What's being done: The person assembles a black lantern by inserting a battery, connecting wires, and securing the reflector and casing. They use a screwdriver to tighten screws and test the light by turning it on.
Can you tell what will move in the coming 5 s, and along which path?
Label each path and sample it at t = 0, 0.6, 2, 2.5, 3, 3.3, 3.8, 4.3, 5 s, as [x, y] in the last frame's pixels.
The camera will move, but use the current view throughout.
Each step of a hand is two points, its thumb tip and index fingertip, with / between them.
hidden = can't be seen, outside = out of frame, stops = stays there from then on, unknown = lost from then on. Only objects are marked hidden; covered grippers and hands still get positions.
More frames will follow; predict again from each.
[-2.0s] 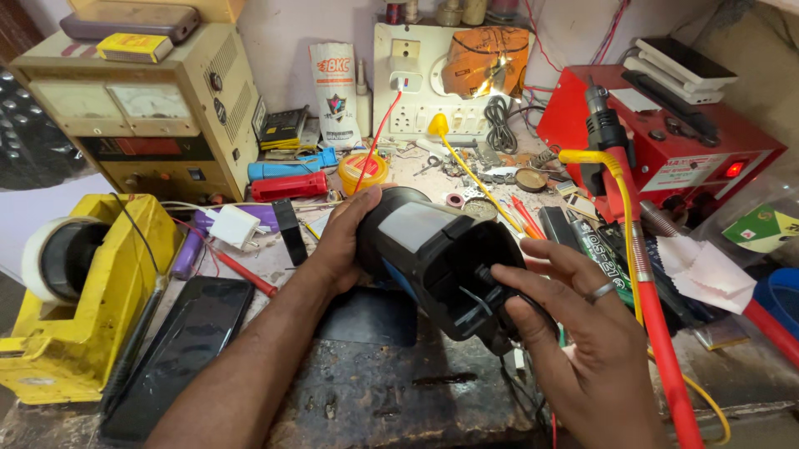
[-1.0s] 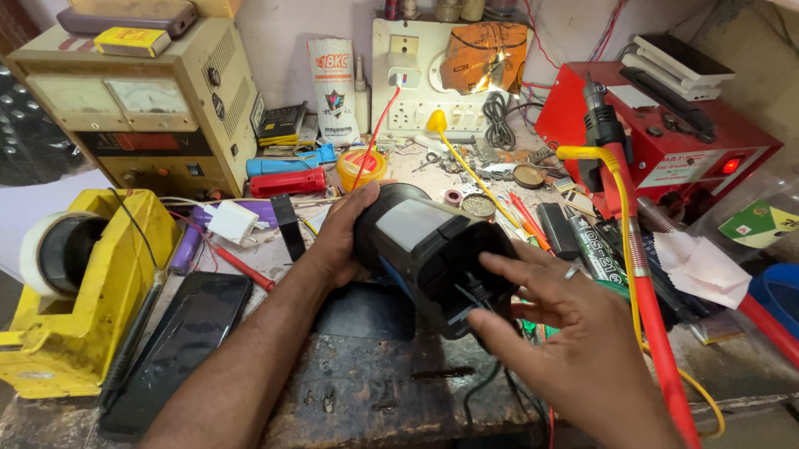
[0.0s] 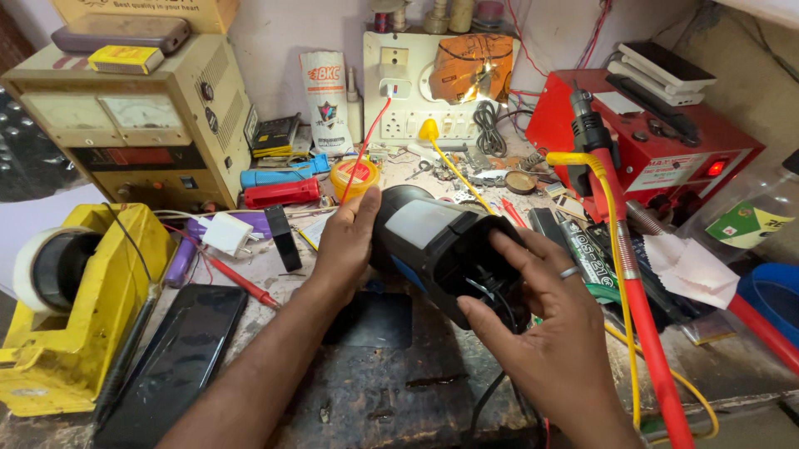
black lantern body: [447, 252] [451, 246] [451, 222] [451, 220] [450, 221] [455, 222] [465, 225] [464, 222] [475, 226]
left hand: [371, 188]/[392, 201] [392, 205]/[382, 191] [444, 240]/[439, 181] [453, 239]/[447, 181] [450, 238]/[441, 179] [456, 241]/[445, 182] [465, 243]/[452, 182] [457, 242]/[448, 183] [476, 251]/[467, 187]
right hand: [466, 305]/[496, 239] [476, 297]/[494, 227] [486, 267]/[509, 238] [485, 253]/[502, 236] [487, 250]/[503, 243] [503, 255]/[514, 243] [499, 259]/[513, 244] [493, 244]/[509, 253] [517, 265]/[532, 254]

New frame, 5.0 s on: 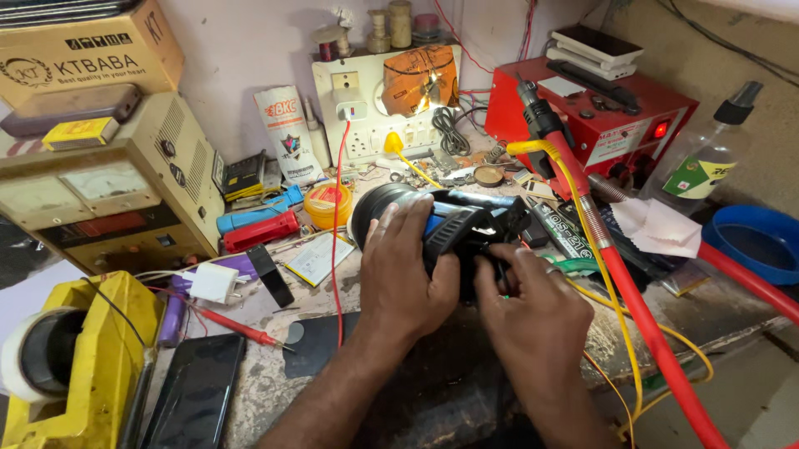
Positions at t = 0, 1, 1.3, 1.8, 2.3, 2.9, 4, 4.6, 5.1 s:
left hand: [445, 256]/[424, 197] [424, 238]/[415, 189] [423, 237]/[415, 187] [427, 238]/[416, 188] [424, 237]/[409, 188] [428, 238]/[413, 190] [436, 250]/[424, 193] [431, 239]/[424, 188] [448, 340]/[416, 188]
right hand: [485, 261]/[497, 247] [493, 246]/[500, 229] [470, 236]/[480, 219] [473, 235]/[492, 247] [475, 247]/[473, 224] [472, 234]/[479, 232] [490, 251]/[493, 239] [489, 266]/[499, 248] [484, 258]/[490, 239]

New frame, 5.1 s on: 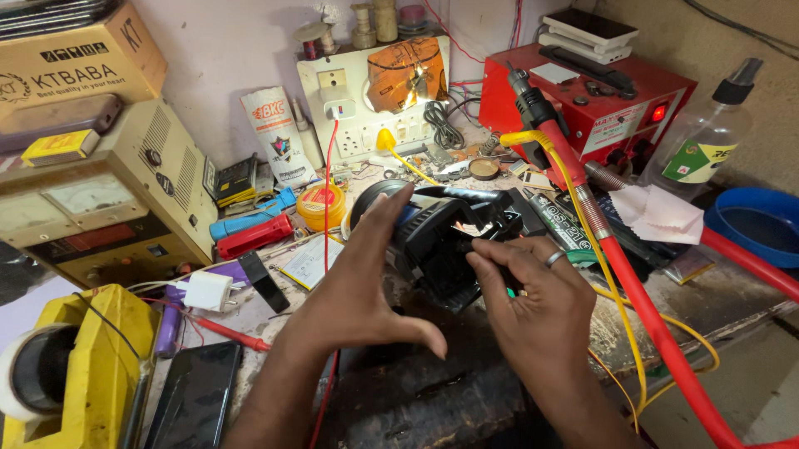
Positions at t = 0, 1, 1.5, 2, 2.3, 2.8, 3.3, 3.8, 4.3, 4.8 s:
black lantern body: [434, 237] [441, 237] [434, 232] [424, 231] [420, 230] [417, 235] [420, 239] [420, 240] [418, 235] [414, 231]
black power cord with plug: hidden [520, 314] [523, 305] [535, 365] [508, 353] [510, 335] [516, 349] [513, 334] [508, 320] [511, 318]
left hand: [442, 345]/[404, 189] [449, 300]/[432, 191] [438, 294]/[413, 183] [440, 296]/[411, 183] [443, 296]/[412, 184] [450, 294]/[419, 185] [456, 302]/[433, 192] [458, 295]/[426, 188] [453, 284]/[409, 183] [453, 279]/[408, 181]
right hand: [476, 259]/[481, 239] [553, 230]/[533, 209] [514, 226]/[515, 204] [461, 232]/[476, 226] [462, 240]/[490, 243] [481, 241]/[471, 224] [487, 256]/[488, 246] [490, 252]/[481, 243] [475, 218]/[478, 206] [470, 207]/[482, 200]

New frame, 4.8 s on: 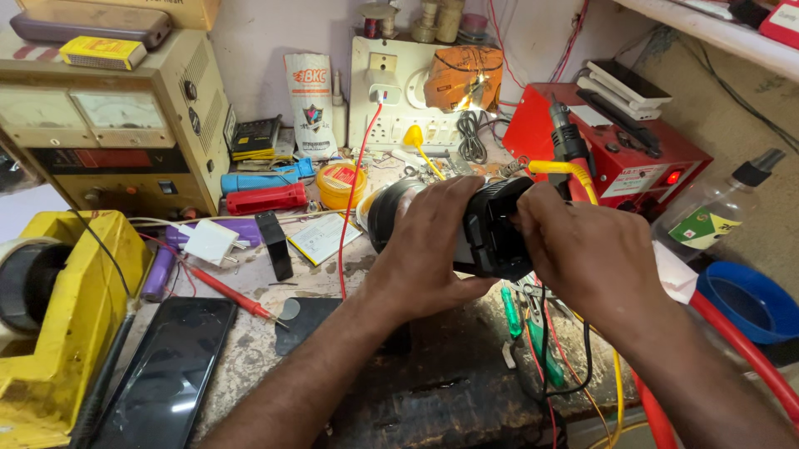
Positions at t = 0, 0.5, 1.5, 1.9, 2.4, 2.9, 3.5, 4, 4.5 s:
black lantern body: [467, 227] [458, 219] [460, 222] [460, 222] [458, 222] [456, 213] [457, 213] [462, 210] [468, 212]
black power cord with plug: [544, 331] [535, 328] [535, 333] [531, 330] [534, 335] [541, 338] [536, 341] [537, 350] [541, 352]
left hand: [493, 282]/[481, 177] [486, 278]/[495, 234] [488, 280]/[488, 278] [473, 277]/[485, 274] [476, 282]/[490, 282] [487, 282]/[497, 278] [485, 281]/[489, 271] [494, 285]/[497, 271] [496, 287]/[499, 272]
right hand: [526, 217]/[540, 213] [517, 211]/[530, 205] [522, 215]/[532, 209] [525, 242]/[533, 228] [518, 237]/[530, 225] [526, 248]/[530, 233] [519, 244]/[523, 230] [521, 257]/[521, 240] [536, 256]/[529, 247]

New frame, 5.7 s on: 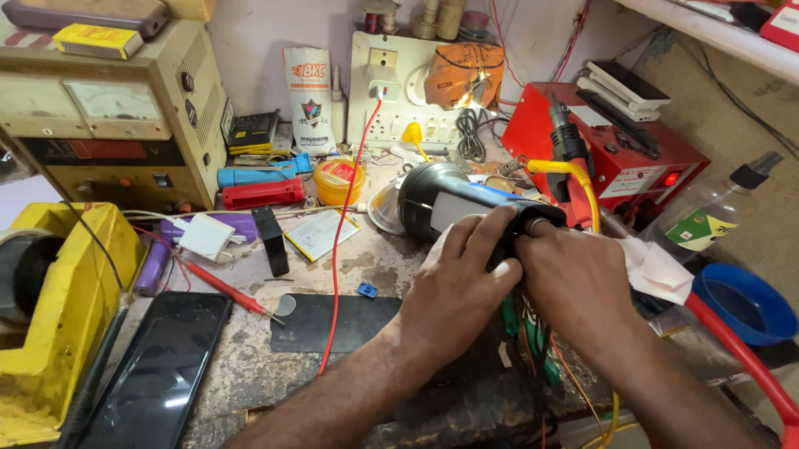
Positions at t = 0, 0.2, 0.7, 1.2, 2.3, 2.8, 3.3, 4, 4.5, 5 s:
black lantern body: [468, 210] [469, 208] [473, 214] [473, 213] [474, 217] [479, 216] [487, 217] [467, 226] stops
black power cord with plug: [537, 352] [536, 349] [537, 344] [537, 352] [538, 353] [535, 352] [536, 340] [513, 333] [510, 334] [517, 355]
left hand: [499, 284]/[506, 266] [498, 280]/[505, 265] [483, 274]/[493, 261] [483, 270]/[493, 259] [477, 278]/[493, 264] [475, 278]/[490, 266] [467, 269]/[494, 237] [455, 279]/[482, 195] [458, 275]/[470, 190] [457, 290]/[499, 234]
right hand: [530, 255]/[526, 256] [534, 261]/[536, 255] [512, 309]/[527, 229] [518, 286]/[524, 216] [523, 293]/[520, 233] [514, 294]/[513, 232] [543, 305]/[549, 194] [531, 274]/[531, 227] [528, 278]/[540, 253] [552, 257]/[517, 235]

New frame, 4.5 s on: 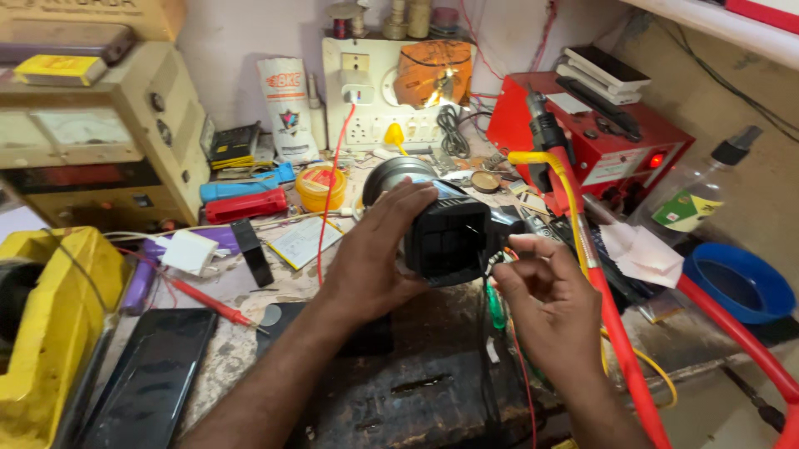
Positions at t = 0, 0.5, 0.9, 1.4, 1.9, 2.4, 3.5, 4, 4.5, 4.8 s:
black lantern body: [433, 224] [435, 229] [446, 225] [418, 249] [430, 242] [459, 275] [455, 281] [464, 281] [422, 261] [454, 280]
silver cone reflector: [361, 211] [361, 211] [361, 211] [429, 213] [491, 214] [547, 216] [567, 140] [611, 152] [444, 212] [548, 134]
black power cord with plug: [484, 331] [483, 355] [403, 378] stops
left hand: [433, 275]/[433, 190] [433, 290]/[467, 231] [453, 325]/[480, 239] [416, 211]/[419, 212] [429, 300]/[414, 188] [452, 332]/[420, 224] [452, 331]/[420, 227] [455, 332]/[411, 224] [444, 319]/[384, 204] [450, 330]/[404, 223]
right hand: [502, 273]/[514, 247] [522, 250]/[492, 231] [521, 256]/[506, 237] [462, 318]/[480, 243] [434, 337]/[442, 265] [459, 334]/[458, 302] [680, 226]/[644, 114] [684, 219]/[668, 145] [491, 257]/[478, 210] [630, 189]/[613, 168]

